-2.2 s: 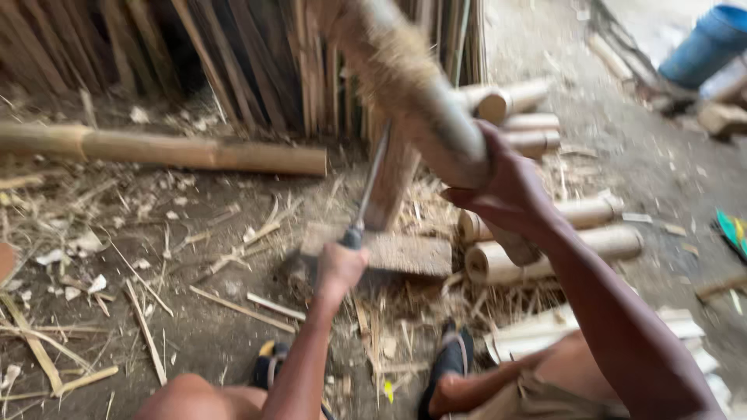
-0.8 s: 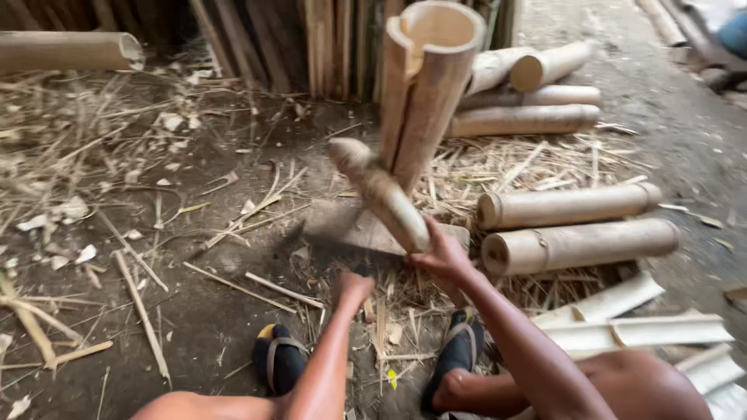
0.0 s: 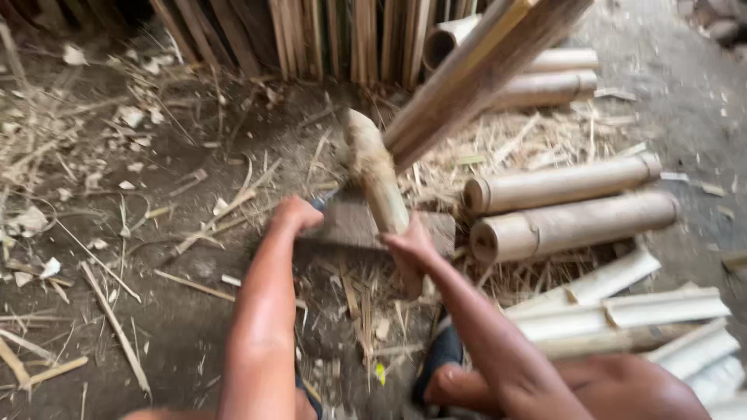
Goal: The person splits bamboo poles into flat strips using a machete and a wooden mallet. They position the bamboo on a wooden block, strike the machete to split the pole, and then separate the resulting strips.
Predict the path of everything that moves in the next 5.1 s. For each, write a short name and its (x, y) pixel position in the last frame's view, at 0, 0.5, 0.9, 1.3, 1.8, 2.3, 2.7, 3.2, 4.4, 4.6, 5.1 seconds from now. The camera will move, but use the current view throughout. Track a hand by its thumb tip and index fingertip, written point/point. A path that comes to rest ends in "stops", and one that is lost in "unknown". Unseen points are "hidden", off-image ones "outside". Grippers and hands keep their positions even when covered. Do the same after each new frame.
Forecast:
wooden club mallet: (384, 198) (447, 168) (454, 130) (463, 168) (480, 172) (476, 190) (381, 225) (343, 282) hidden hidden hidden
machete with blue-tipped handle: (333, 192) (344, 184) (350, 189) (372, 177) (366, 174) (353, 184) (191, 227) (255, 244) hidden hidden hidden
thick bamboo section: (479, 76) (478, 95) (513, 76) (474, 141) (458, 150) (451, 157) (451, 150) (451, 150) (455, 128) (454, 130) (456, 136)
left hand: (316, 220)/(308, 219) (305, 218)/(297, 217) (324, 215)/(310, 208) (342, 195)/(329, 188) (338, 190)/(319, 182) (334, 200)/(315, 196) (250, 215)/(226, 213) (274, 279)/(269, 284) (455, 152)/(434, 128) (455, 156)/(435, 129) (453, 148)/(434, 131)
right hand: (386, 230)/(407, 209) (396, 207)/(411, 193) (405, 210)/(436, 192) (434, 203)/(440, 203) (434, 211)/(439, 208) (418, 225)/(424, 221) (377, 265)/(397, 245) (392, 322)/(392, 280) (459, 145)/(458, 150) (468, 140)/(489, 144) (514, 112)/(520, 123)

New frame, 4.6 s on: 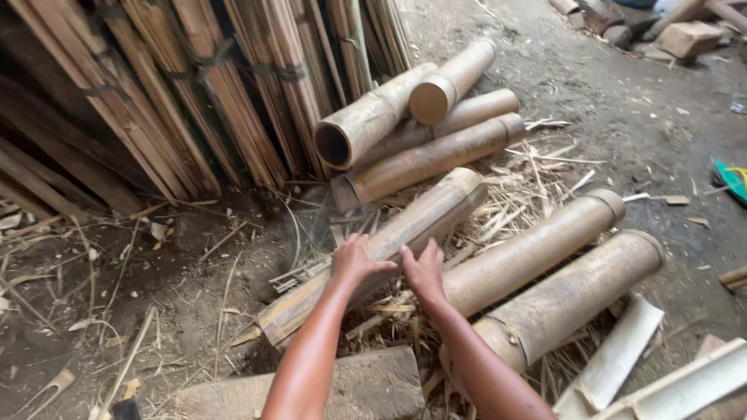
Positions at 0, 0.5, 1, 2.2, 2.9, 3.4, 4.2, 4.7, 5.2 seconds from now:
thick bamboo section: (383, 247) (388, 253) (397, 296) outside outside outside outside outside outside
left hand: (397, 269)/(365, 236) (390, 268)/(363, 245) (366, 361)/(324, 320) outside outside outside outside outside outside
right hand: (406, 248)/(434, 241) (450, 196)/(462, 198) (469, 252)/(477, 209) outside/(458, 408) outside outside outside outside outside

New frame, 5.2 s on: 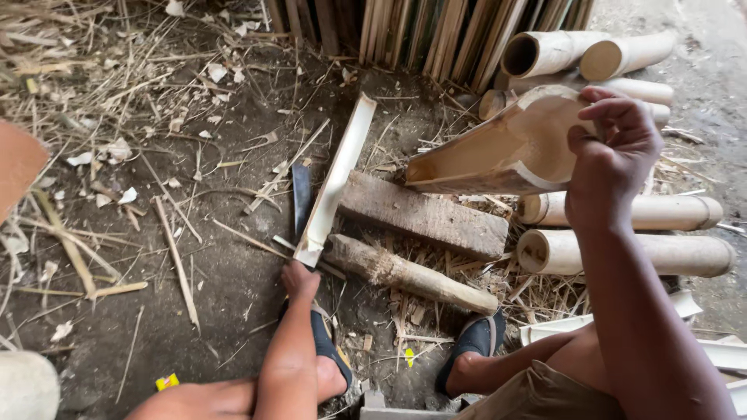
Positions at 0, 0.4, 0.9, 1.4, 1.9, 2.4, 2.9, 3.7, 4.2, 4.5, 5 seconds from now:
wooden club mallet: (409, 275) (409, 275) (409, 275) (409, 275) (409, 275) (409, 275) (409, 275) (409, 275) (409, 275) (409, 275) (428, 278)
machete with blue-tipped handle: (301, 208) (298, 204) (279, 79) (376, 127) (519, 136) (637, 154) (616, 186) (630, 184) (618, 184) (614, 179) (617, 189)
thick bamboo section: (502, 149) (507, 138) (490, 175) (487, 126) (486, 111) (488, 105) (477, 99) (497, 103) (484, 94) (483, 93) (500, 102)
left hand: (313, 270)/(292, 260) (297, 229)/(288, 238) (296, 148)/(291, 151) (330, 133)/(316, 133) (389, 187)/(384, 182) (434, 222)/(414, 209) (472, 256)/(455, 231) (478, 256)/(461, 233) (484, 254)/(468, 231) (486, 252)/(470, 229) (484, 248)/(462, 226)
right hand: (573, 137)/(586, 120) (597, 119)/(598, 105) (503, 215)/(507, 163) (517, 93)/(529, 80) (495, 102)/(532, 49) (528, 75)/(545, 26) (539, 73)/(552, 18) (574, 66)/(602, 7) (525, 72)/(537, 21) (525, 72)/(538, 21) (546, 99)/(563, 73)

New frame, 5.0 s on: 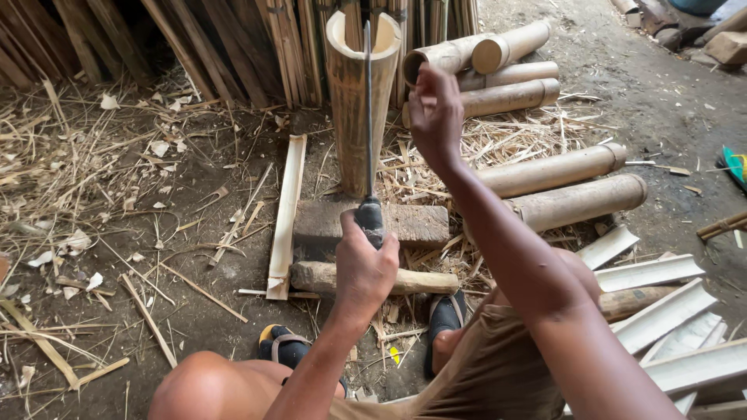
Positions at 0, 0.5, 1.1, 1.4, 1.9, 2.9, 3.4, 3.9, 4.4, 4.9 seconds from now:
wooden club mallet: (396, 277) (400, 275) (438, 248) (483, 59) outside (369, 44) (364, 73) (367, 105) (356, 184) (413, 205)
machete with blue-tipped handle: (369, 152) (371, 132) (375, 116) (373, 121) (364, 131) (340, 144) (344, 153) (346, 205) (341, 226) (355, 212)
thick bamboo section: (360, 111) (363, 89) (365, 91) (363, 96) (362, 105) (365, 116) (370, 114) (354, 136) (362, 84) (369, 96)
left hand: (391, 232)/(371, 219) (395, 220)/(377, 206) (392, 202)/(372, 187) (389, 208)/(370, 192) (375, 212)/(364, 205) (346, 196)/(339, 200) (348, 206)/(343, 216) (350, 250)/(346, 258) (356, 262)/(339, 263) (360, 255)/(357, 261)
right hand: (415, 96)/(418, 73) (406, 299)/(411, 264) (437, 302)/(449, 272) (461, 182)/(497, 143) (475, 85)/(536, 15) (425, 143)/(442, 88) (420, 157)/(428, 134) (391, 184)/(415, 147) (397, 248)/(407, 217) (401, 245)/(419, 239)

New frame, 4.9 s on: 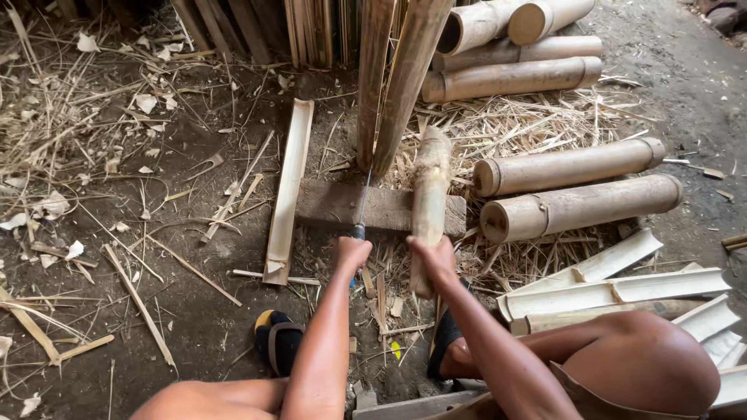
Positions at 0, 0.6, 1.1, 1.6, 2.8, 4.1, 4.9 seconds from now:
wooden club mallet: (430, 204) (452, 220) stops
machete with blue-tipped handle: (363, 204) (368, 217) (362, 244) (362, 244) (362, 244) (353, 248) (285, 189)
thick bamboo section: (393, 76) (387, 70) (353, 115) (359, 186) (287, 197) (373, 168) (394, 127)
wide curved bamboo strip: hidden hidden (397, 111) (400, 214) (475, 162) (514, 176) (514, 176)
left hand: (363, 248)/(360, 252) (375, 258)/(367, 259) (350, 45)/(328, 26) (336, 197)/(343, 168) (225, 234)/(216, 203) (364, 296)/(359, 294) (317, 247)/(312, 237)
right hand: (410, 243)/(429, 236) (458, 47)/(464, 38) (403, 64)/(426, 37) (396, 245)/(406, 186) (516, 206)/(509, 189) (398, 189)/(394, 185) (414, 114)/(438, 56)

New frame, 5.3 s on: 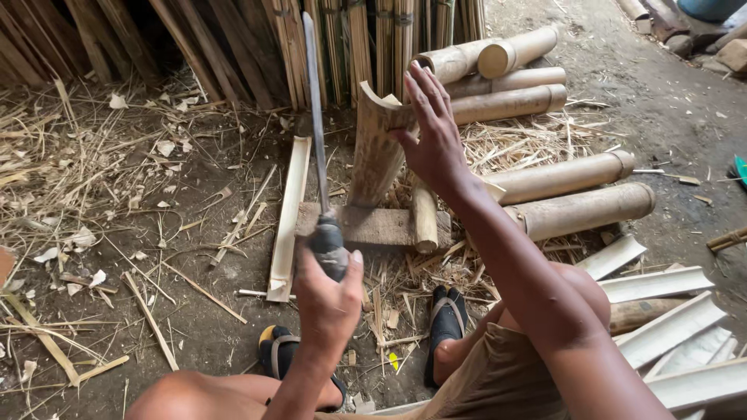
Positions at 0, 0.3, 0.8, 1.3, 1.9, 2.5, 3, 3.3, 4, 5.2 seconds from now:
wooden club mallet: (425, 212) (425, 212) (425, 212) (425, 212) (425, 212) (428, 208) (478, 95) (463, 54) (425, 84) (365, 147)
machete with blue-tipped handle: (320, 157) (374, 180) (391, 187) (386, 183) (378, 176) (363, 179) (374, 180) (374, 164) (374, 155) (344, 192)
thick bamboo section: (379, 146) (377, 146) (369, 149) (369, 147) (373, 144) (368, 137) (379, 139) (377, 136) (383, 138) (371, 91)
left hand: (354, 257)/(336, 245) (378, 280)/(357, 255) (389, 287)/(366, 261) (388, 287)/(365, 261) (384, 279)/(360, 256) (379, 267)/(355, 248) (389, 257)/(360, 233) (386, 254)/(358, 227) (378, 246)/(356, 226) (341, 235)/(334, 236)
right hand: (392, 134)/(409, 74) (395, 132)/(410, 69) (397, 124)/(406, 74) (394, 127)/(414, 64) (432, 116)/(439, 101) (424, 216)/(423, 219) (455, 212)/(488, 172) (473, 171)/(508, 93) (465, 116)/(500, 22) (418, 207)/(422, 154)

